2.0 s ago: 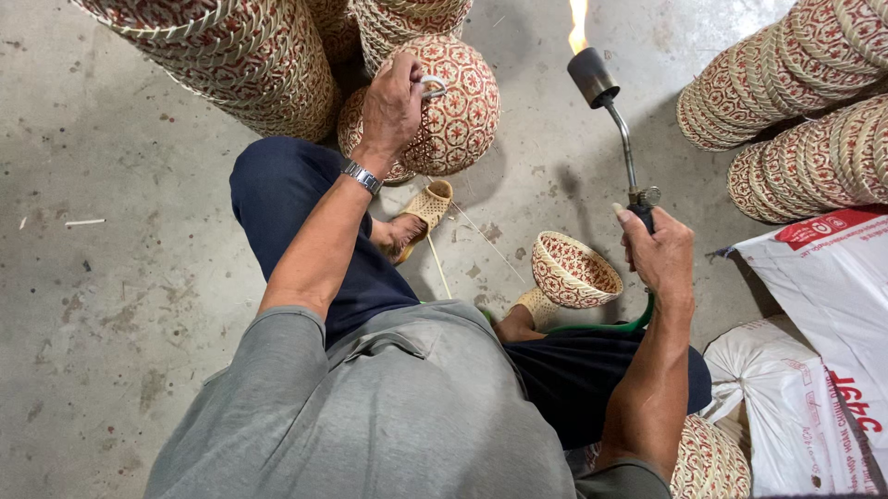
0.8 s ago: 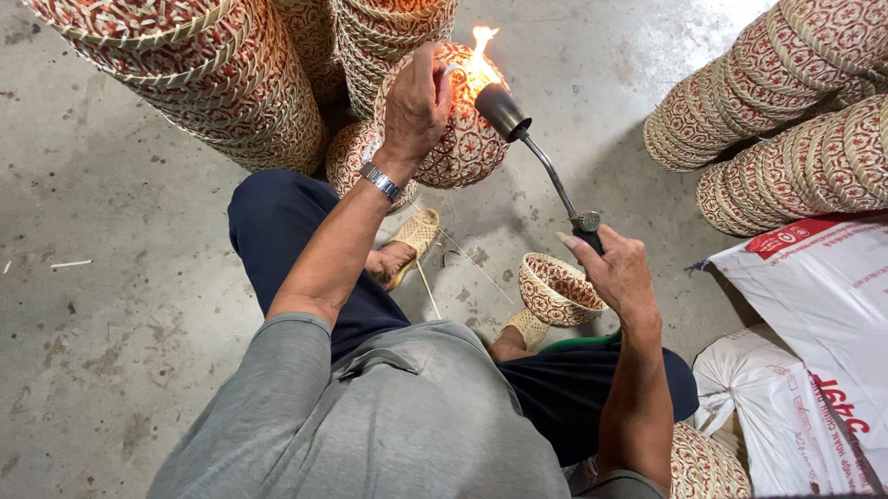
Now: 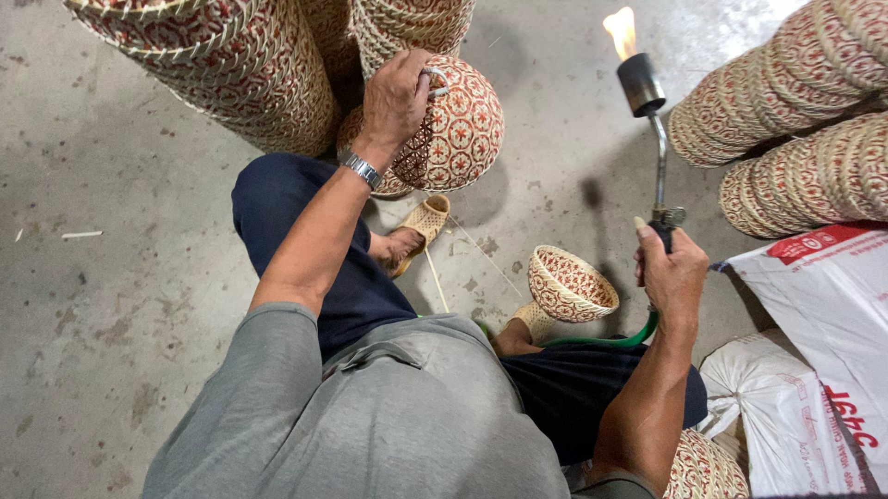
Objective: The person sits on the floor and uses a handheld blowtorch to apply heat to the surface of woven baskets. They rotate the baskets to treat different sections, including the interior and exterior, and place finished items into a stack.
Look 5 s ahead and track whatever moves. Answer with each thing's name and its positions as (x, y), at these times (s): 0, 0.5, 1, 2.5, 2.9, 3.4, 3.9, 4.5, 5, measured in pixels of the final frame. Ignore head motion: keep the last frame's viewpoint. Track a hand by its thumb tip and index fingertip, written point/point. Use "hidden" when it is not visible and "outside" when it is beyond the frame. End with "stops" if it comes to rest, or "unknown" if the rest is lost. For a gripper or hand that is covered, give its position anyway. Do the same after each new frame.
gas blowtorch: (660, 166) (669, 175) (667, 174) (763, 199) (781, 221) (700, 198) (633, 179) (652, 173) (668, 171)
red-patterned woven basket with white loop: (444, 122) (387, 135) stops
red-patterned woven basket with white loop: (572, 284) (572, 284) (572, 284) (586, 262) (586, 257) (588, 62) (560, 27) (559, 26) (560, 40)
left hand: (426, 77)/(428, 59) (371, 104)/(379, 94) (383, 108)/(382, 81) (570, 263)/(541, 261) (548, 273)/(544, 272) (539, 80)/(536, 70) (508, 47)/(498, 12) (496, 55)/(492, 25) (485, 52)/(478, 54)
right hand: (642, 225)/(642, 250) (645, 234)/(646, 260) (640, 236)/(641, 259) (725, 227)/(714, 249) (733, 264)/(723, 281) (671, 257)/(666, 261) (621, 242)/(628, 250) (647, 226)/(655, 241) (664, 225)/(672, 239)

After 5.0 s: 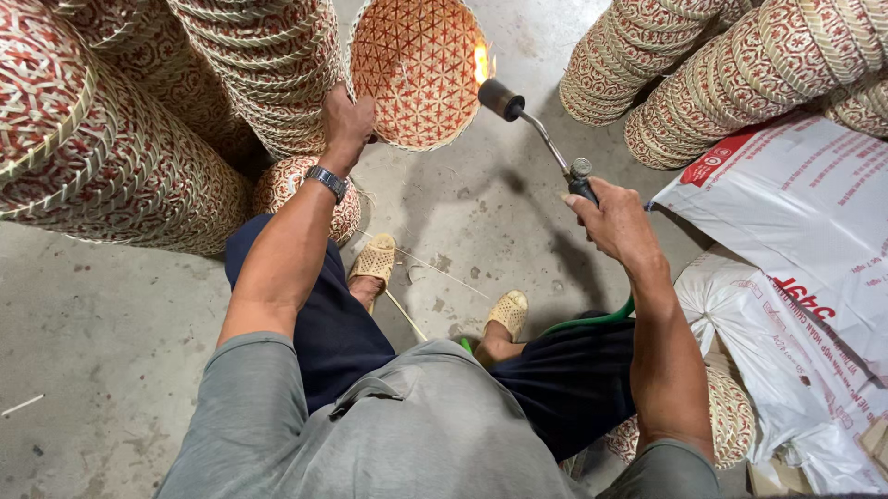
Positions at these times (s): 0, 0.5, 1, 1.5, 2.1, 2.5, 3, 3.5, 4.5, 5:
gas blowtorch: (554, 148) (561, 150) (559, 149) (534, 130) (520, 141) (499, 119) (565, 111) (594, 115) (499, 181) (528, 160)
red-patterned woven basket with white loop: (418, 72) (426, 88) (429, 109) (425, 123) (426, 98) (424, 89) (419, 85) (497, 139) (453, 164) (426, 142)
left hand: (365, 99)/(360, 103) (369, 99)/(368, 94) (373, 103)/(366, 100) (380, 109)/(374, 107) (378, 108)/(373, 109) (387, 118)/(377, 97) (410, 146)/(386, 129) (455, 184)/(433, 175) (410, 163)/(410, 150) (387, 154)/(370, 123)
right hand: (569, 195)/(582, 204) (576, 193)/(589, 205) (572, 191)/(585, 205) (548, 174)/(560, 187) (527, 188)/(544, 190) (505, 164)/(526, 168) (531, 167)/(539, 186) (557, 165)/(568, 173) (527, 229)/(536, 228) (536, 209)/(546, 221)

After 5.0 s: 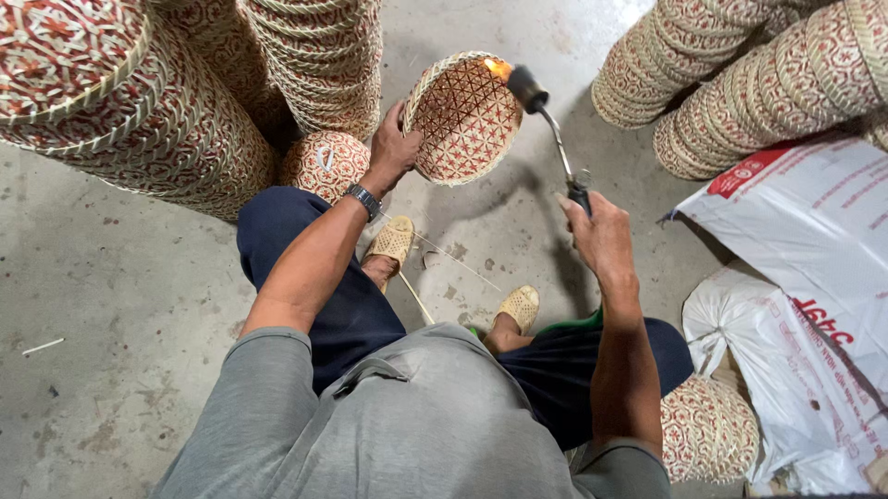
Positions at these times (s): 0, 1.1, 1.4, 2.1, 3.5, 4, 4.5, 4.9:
gas blowtorch: (561, 150) (545, 128) (586, 134) (587, 139) (509, 139) (581, 143) (583, 157) (571, 158)
red-patterned woven basket with white loop: (462, 119) (452, 95) (454, 94) (453, 75) (448, 59) (434, 55) (430, 51) (423, 47)
left hand: (415, 132)/(401, 99) (408, 118)/(396, 86) (397, 114)/(388, 80) (402, 111)/(403, 93) (402, 112)/(380, 82) (392, 101)/(393, 85) (392, 100)/(401, 93) (402, 106)/(400, 93)
right hand: (563, 200)/(571, 214) (561, 180)/(570, 198) (596, 180)/(606, 205) (595, 184)/(604, 209) (524, 186)/(541, 188) (585, 197)/(593, 216) (601, 209)/(612, 233) (584, 214)/(594, 235)

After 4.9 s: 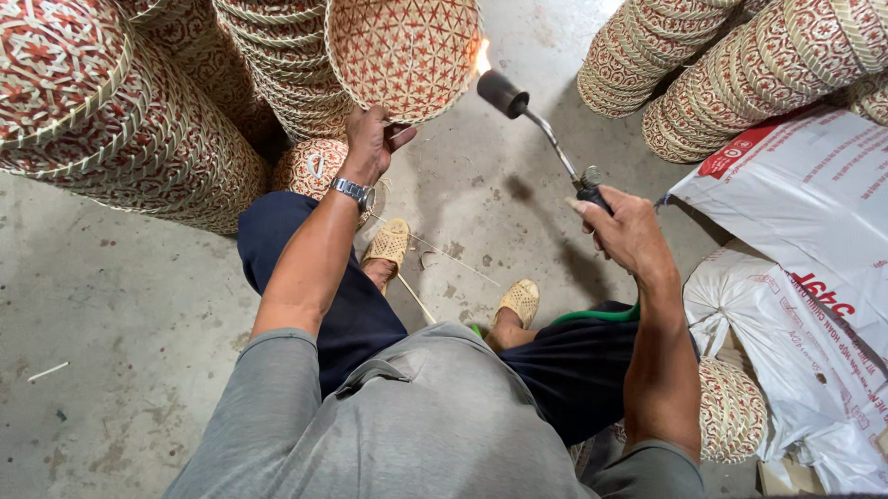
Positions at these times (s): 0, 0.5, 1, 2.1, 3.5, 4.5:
gas blowtorch: (558, 150) (528, 154) (516, 145) (508, 168) (628, 161) (578, 158)
red-patterned woven basket with white loop: (404, 50) (458, 61) (468, 66) (470, 130) (420, 98) (425, 94)
left hand: (387, 110)/(384, 98) (401, 108)/(392, 81) (410, 111)/(395, 87) (439, 152)/(427, 132) (397, 88)/(400, 98) (352, 58)/(361, 89)
right hand: (574, 205)/(586, 225) (543, 203)/(558, 213) (528, 191)/(543, 206) (522, 205)/(543, 209) (623, 211)/(621, 229) (603, 209)/(610, 230)

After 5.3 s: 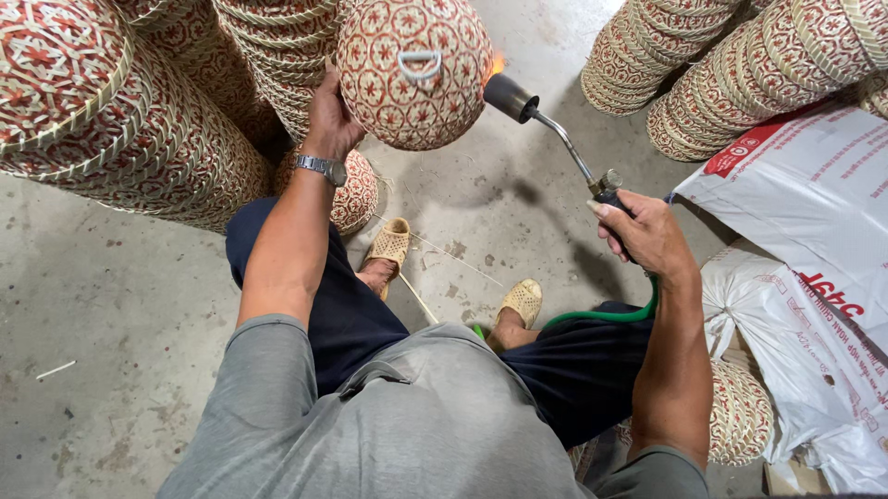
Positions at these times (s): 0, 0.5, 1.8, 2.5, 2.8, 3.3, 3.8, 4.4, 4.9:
gas blowtorch: (573, 152) (553, 171) (524, 164) (553, 161) (566, 143) (564, 157) (593, 139) (531, 166) (587, 148)
red-patterned woven basket with white loop: (413, 72) (406, 63) (412, 92) (413, 85) (412, 75) (408, 63) (423, 87) (420, 95) (439, 128)
left hand: (332, 64)/(362, 56) (323, 56)/(352, 45) (369, 78)/(383, 68) (354, 73)/(369, 64) (342, 59)/(362, 57) (334, 63)/(350, 41) (344, 49)/(364, 55) (363, 82)/(375, 71) (392, 97)/(408, 100)
right hand: (595, 206)/(602, 226) (583, 221)/(588, 241) (555, 208)/(570, 222) (582, 202)/(593, 221) (595, 193)/(604, 215) (590, 207)/(597, 228) (624, 187)/(628, 210) (568, 207)/(586, 225) (611, 189)/(619, 209)

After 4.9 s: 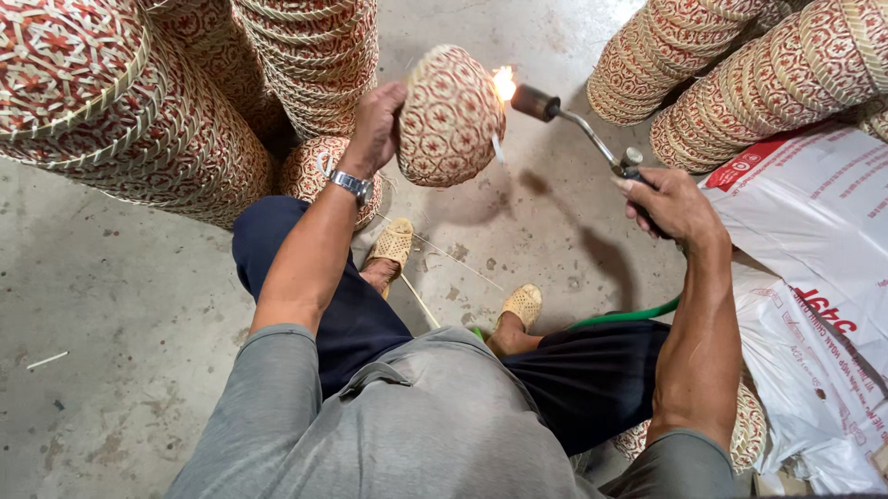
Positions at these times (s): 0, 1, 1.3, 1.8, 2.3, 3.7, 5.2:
gas blowtorch: (597, 141) (587, 123) (563, 125) (561, 121) (571, 121) (489, 125) (561, 102)
red-patterned woven basket with white loop: (448, 116) (344, 163) (307, 162) (296, 168) (295, 163) (341, 204) (341, 204)
short stack of woven baskets: (724, 427) (724, 427) (724, 427) (724, 427) (724, 427) (724, 427) (683, 336)
left hand: (399, 83)/(415, 87) (298, 179)/(300, 171) (266, 198)/(267, 189) (255, 200)/(241, 210) (296, 154)/(284, 140) (499, 179)/(499, 169) (567, 148)/(562, 146)
right hand: (619, 183)/(627, 204) (598, 173)/(599, 191) (574, 172)/(578, 189) (573, 170)/(576, 186) (579, 170)/(582, 188) (483, 223)/(514, 190) (698, 351)/(742, 366)

